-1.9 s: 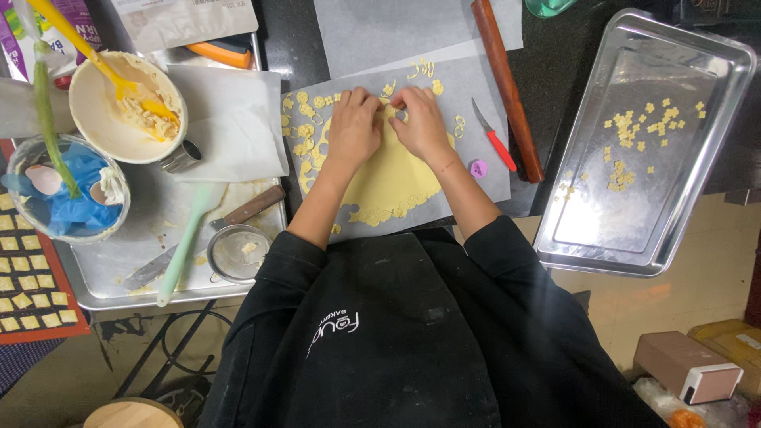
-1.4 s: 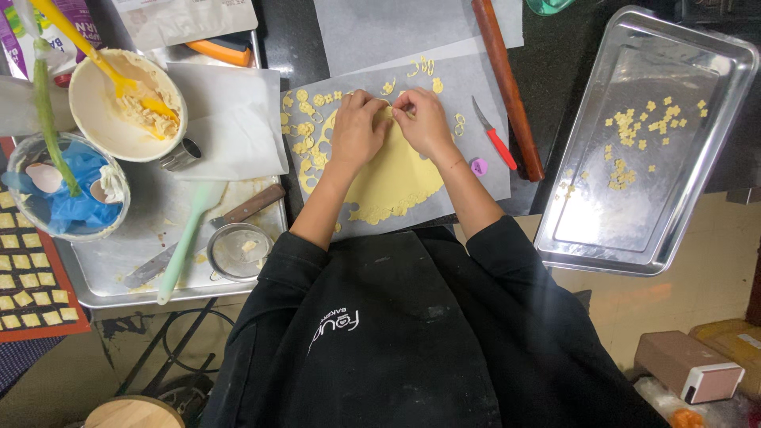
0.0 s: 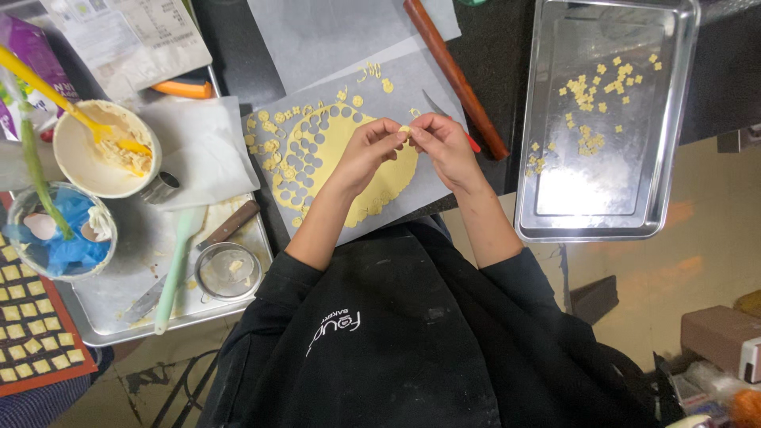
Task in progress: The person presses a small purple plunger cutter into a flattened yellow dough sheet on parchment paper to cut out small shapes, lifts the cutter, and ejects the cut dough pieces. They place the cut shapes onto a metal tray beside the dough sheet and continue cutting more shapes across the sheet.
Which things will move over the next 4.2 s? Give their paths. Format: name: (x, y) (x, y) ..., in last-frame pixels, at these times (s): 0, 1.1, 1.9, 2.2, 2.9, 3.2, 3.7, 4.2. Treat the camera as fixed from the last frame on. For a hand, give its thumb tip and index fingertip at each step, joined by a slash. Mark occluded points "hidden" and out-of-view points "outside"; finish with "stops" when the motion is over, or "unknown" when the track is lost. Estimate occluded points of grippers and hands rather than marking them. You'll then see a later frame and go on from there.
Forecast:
small yellow dough flower: (404, 131) (407, 93) (419, 102) (428, 111) (415, 106) (414, 107) (424, 113) (433, 116)
left hand: (403, 135)/(405, 136) (410, 100)/(410, 97) (418, 105)/(422, 95) (427, 108)/(430, 103) (415, 102)/(417, 96) (414, 108)/(416, 102) (427, 115)/(425, 109) (439, 118)/(436, 113)
right hand: (415, 128)/(411, 132) (440, 94)/(434, 95) (460, 106)/(455, 107) (460, 95)/(455, 98) (449, 102)/(446, 101) (438, 110)/(439, 106) (438, 120)/(432, 110) (450, 128)/(446, 112)

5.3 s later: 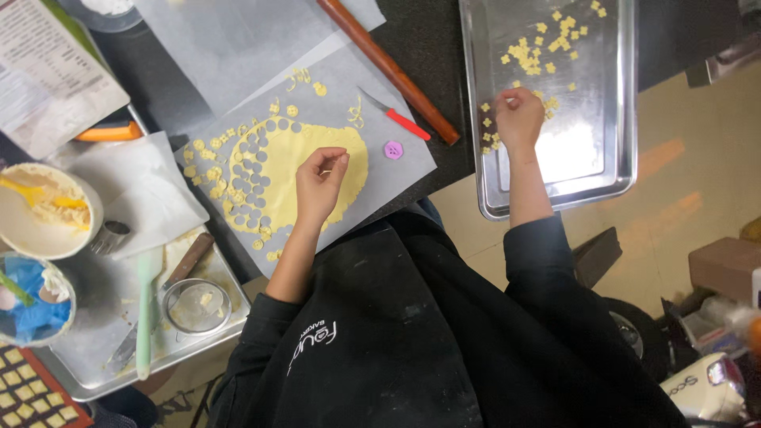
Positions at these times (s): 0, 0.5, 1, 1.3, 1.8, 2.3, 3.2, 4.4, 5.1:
small yellow dough flower: (291, 111) (291, 111) (291, 111) (279, 96) (294, 110) (310, 125) (318, 126) hidden (479, 97)
small yellow dough flower: (275, 107) (275, 107) (269, 105) (265, 103) (259, 101) hidden hidden hidden (365, 127)
left hand: (345, 157)/(345, 152) (292, 187)/(283, 173) (239, 201)/(226, 190) (243, 195)/(230, 182) (261, 161)/(255, 153) (293, 129)/(295, 120) (310, 127)/(307, 118) (337, 110)/(341, 108) (362, 133)/(364, 132)
right hand: (494, 87)/(495, 87) (331, 135)/(329, 129) (261, 103)/(249, 90) (259, 101)/(257, 97) (257, 105)/(256, 99) (305, 142)/(304, 133) (309, 127)/(309, 129) (453, 74)/(451, 75) (369, 124)/(370, 127)

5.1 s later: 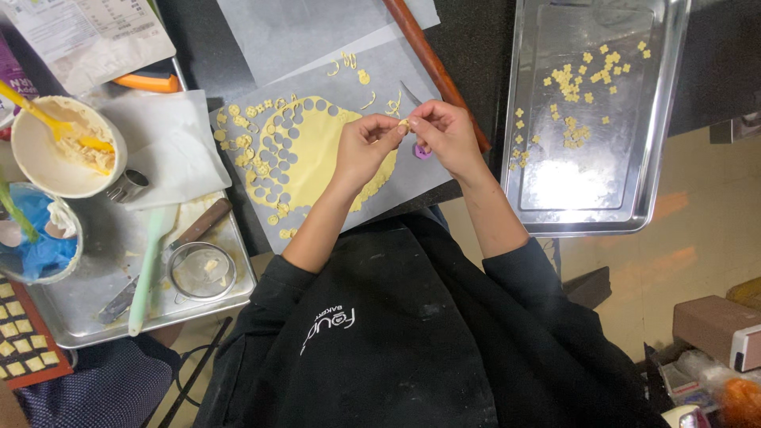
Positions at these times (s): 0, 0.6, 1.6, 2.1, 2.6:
small yellow dough flower: (404, 124) (401, 127) (414, 122) (536, 138) (523, 100)
left hand: (403, 128)/(404, 128) (393, 125)/(398, 131) (394, 134)/(399, 137) (398, 114)/(392, 122) (385, 115)/(380, 124)
right hand: (411, 120)/(412, 124) (409, 122)/(409, 125) (426, 123)/(421, 124) (537, 130)/(535, 131) (525, 87)/(522, 89)

